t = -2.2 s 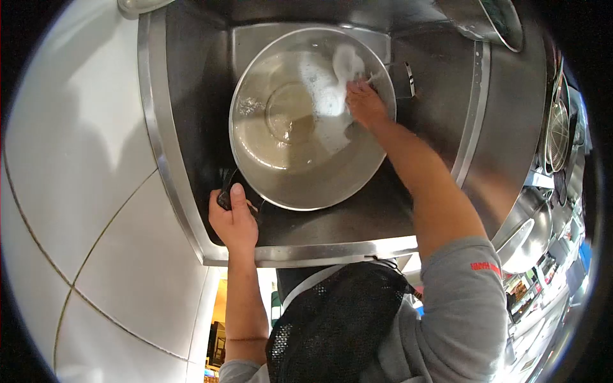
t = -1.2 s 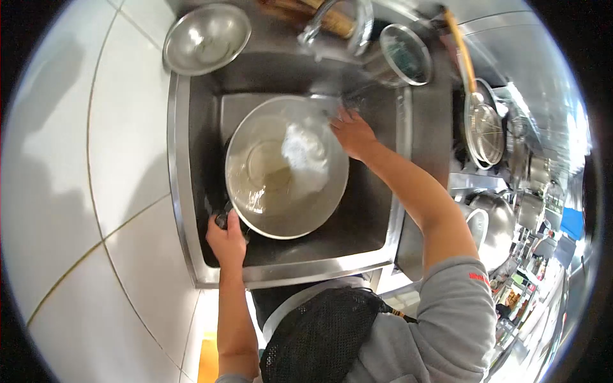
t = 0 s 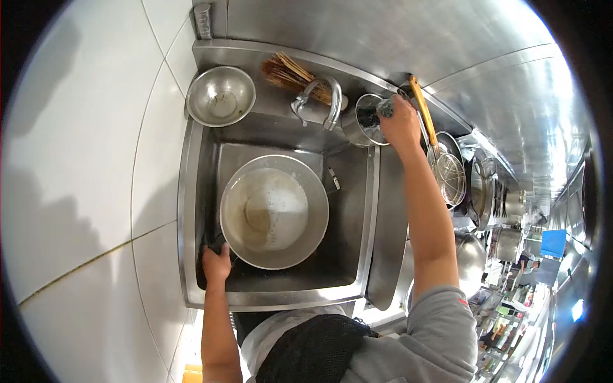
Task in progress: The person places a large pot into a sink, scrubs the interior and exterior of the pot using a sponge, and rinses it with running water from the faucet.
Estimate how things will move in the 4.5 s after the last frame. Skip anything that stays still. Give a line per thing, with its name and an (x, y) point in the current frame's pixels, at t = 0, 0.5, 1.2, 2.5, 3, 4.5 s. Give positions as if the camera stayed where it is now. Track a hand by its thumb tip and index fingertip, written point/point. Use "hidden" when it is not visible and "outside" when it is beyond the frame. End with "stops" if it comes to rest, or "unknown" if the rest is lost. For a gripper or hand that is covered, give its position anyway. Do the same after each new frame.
large steel pot: (274, 212) (264, 211) (264, 211) (266, 209) (270, 210) (287, 211)
green and black scouring sponge: (377, 112) (282, 204) (264, 227) (303, 211) (262, 262) (250, 167)
left hand: (226, 243)/(206, 244) (247, 240)/(225, 223) (244, 225)/(244, 221) (226, 243)/(208, 237) (217, 223)/(222, 237) (232, 204)/(237, 220)
right hand: (381, 113)/(392, 103) (289, 200)/(297, 194) (288, 226)/(285, 214) (311, 213)/(300, 204) (259, 264)/(255, 256) (243, 174)/(243, 159)

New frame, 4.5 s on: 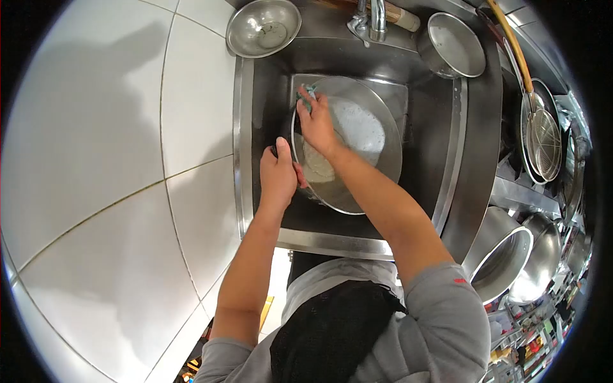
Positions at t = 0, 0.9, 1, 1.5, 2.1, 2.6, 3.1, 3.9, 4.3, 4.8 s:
large steel pot: (346, 146) (345, 148) (345, 149) (341, 150) (333, 148) (335, 151) (338, 151) (344, 148) (334, 149) (331, 145)
green and black scouring sponge: (309, 96) (342, 85) (304, 116) (315, 106) (304, 195) (295, 189) (295, 153) (302, 115) (342, 87) (350, 91)
left hand: (281, 136)/(291, 154) (303, 179)/(308, 190) (300, 173)/(303, 181) (349, 218)/(349, 217) (277, 91)/(263, 93) (275, 114)/(280, 118) (272, 125)/(278, 130) (293, 170)/(293, 168) (280, 183)/(286, 182) (286, 192)/(294, 197)
right hand: (300, 104)/(301, 88) (319, 87)/(333, 86) (296, 117)/(307, 111) (306, 93)/(311, 96) (309, 204)/(297, 180) (293, 197)/(292, 173) (287, 150)/(295, 137) (294, 112)/(298, 115) (337, 79)/(343, 89) (346, 93)/(351, 94)

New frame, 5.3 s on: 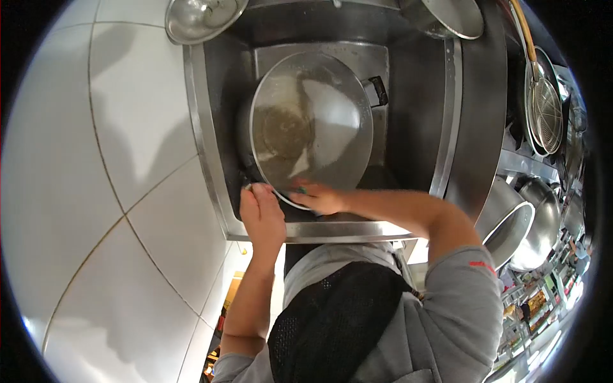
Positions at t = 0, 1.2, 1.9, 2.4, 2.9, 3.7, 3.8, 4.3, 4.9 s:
green and black scouring sponge: (302, 190) (359, 96) (255, 102) (320, 185) (347, 113) (257, 125) (274, 177) (381, 117) (278, 117)
left hand: (258, 184)/(270, 192) (253, 177)/(263, 185) (250, 179)/(258, 187) (247, 180)/(256, 185) (247, 180)/(258, 186) (248, 179)/(257, 185) (247, 179)/(257, 186) (244, 174)/(253, 180) (246, 173)/(255, 179)
right hand: (292, 198)/(289, 190) (359, 111)/(354, 97) (257, 94)/(261, 93) (325, 192)/(313, 183) (353, 126)/(348, 119) (250, 127)/(259, 121) (273, 187)/(264, 169) (373, 136)/(369, 115) (296, 104)/(275, 109)

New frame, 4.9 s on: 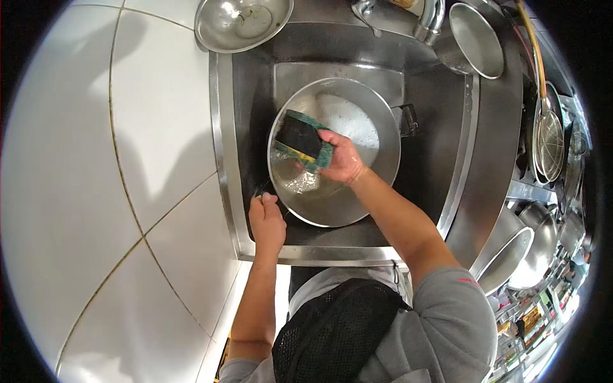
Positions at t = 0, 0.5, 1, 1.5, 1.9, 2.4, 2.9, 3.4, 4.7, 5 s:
green and black scouring sponge: (303, 140) (348, 110) (338, 155) (354, 145) (324, 155) (288, 133) (343, 127) hidden (303, 133) (282, 153)
left hand: (267, 194)/(274, 201) (273, 199)/(281, 205) (276, 203)/(284, 208) (271, 203)/(282, 208) (273, 204)/(283, 209) (279, 206)/(286, 209) (276, 204)/(285, 209) (347, 216)/(348, 218) (276, 206)/(293, 215) (265, 204)/(281, 213)
right hand: (323, 129)/(300, 132) (339, 127)/(341, 106) (345, 175)/(332, 160) (350, 154)/(347, 137) (330, 168)/(327, 162) (293, 133)/(286, 123) (342, 135)/(339, 128) (288, 129)/(286, 120) (313, 155)/(296, 140) (293, 169)/(278, 163)

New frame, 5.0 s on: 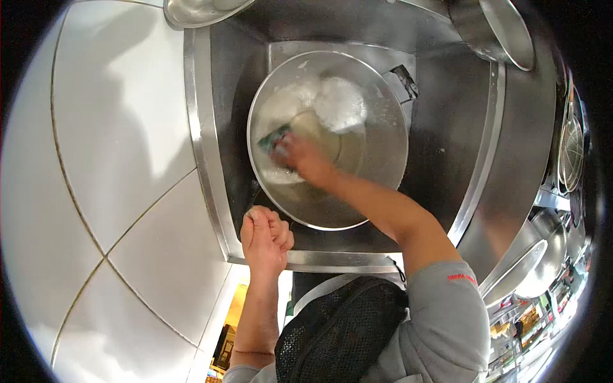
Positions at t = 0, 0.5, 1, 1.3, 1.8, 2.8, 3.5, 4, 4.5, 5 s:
large steel pot: (328, 140) (323, 140) (321, 141) (319, 141) (322, 141) (325, 140) (329, 143) (326, 144) (325, 142) (348, 157)
green and black scouring sponge: (276, 143) (310, 121) (314, 110) (324, 116) (300, 133) (278, 130) (353, 142) (296, 187) (305, 196) (287, 136)
left hand: (250, 208)/(270, 218) (248, 204)/(265, 214) (250, 206)/(266, 215) (248, 207)/(266, 216) (251, 209)/(267, 218) (257, 212)/(273, 221) (260, 212)/(275, 222) (250, 204)/(268, 213) (247, 200)/(264, 210) (274, 206)/(291, 216)
right hand: (289, 161)/(271, 154) (302, 132)/(305, 114) (318, 130)/(304, 110) (316, 135)/(305, 122) (303, 152)/(287, 139) (295, 135)/(283, 124) (354, 158)/(352, 138) (314, 197)/(296, 200) (319, 203)/(302, 198) (274, 148)/(273, 146)

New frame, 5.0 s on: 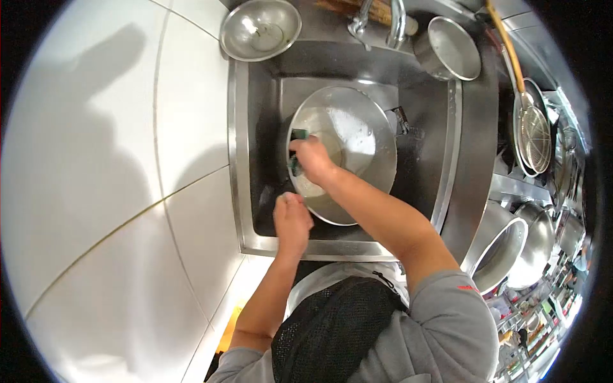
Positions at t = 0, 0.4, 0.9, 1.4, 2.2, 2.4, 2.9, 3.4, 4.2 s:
large steel pot: (342, 156) (329, 166) (378, 180) (389, 158) (389, 168) (378, 173) (372, 161) (370, 161) (352, 158)
green and black scouring sponge: (298, 146) (352, 159) (408, 124) (437, 42) (393, 151) (400, 115) (390, 137) (398, 158) (364, 108)
left hand: (289, 191)/(301, 201) (360, 236)/(350, 247) (371, 167)/(348, 176) (356, 156)/(344, 165) (349, 165)/(342, 176) (339, 177)/(334, 188) (321, 188)/(321, 199) (328, 166)/(328, 183) (309, 178)/(304, 191)
right hand: (289, 153)/(287, 154) (344, 174)/(340, 158) (410, 134)/(398, 117) (444, 44)/(440, 37) (369, 173)/(382, 140) (387, 130)/(396, 118) (366, 152)/(378, 135) (382, 184)/(392, 161) (363, 111)/(362, 97)

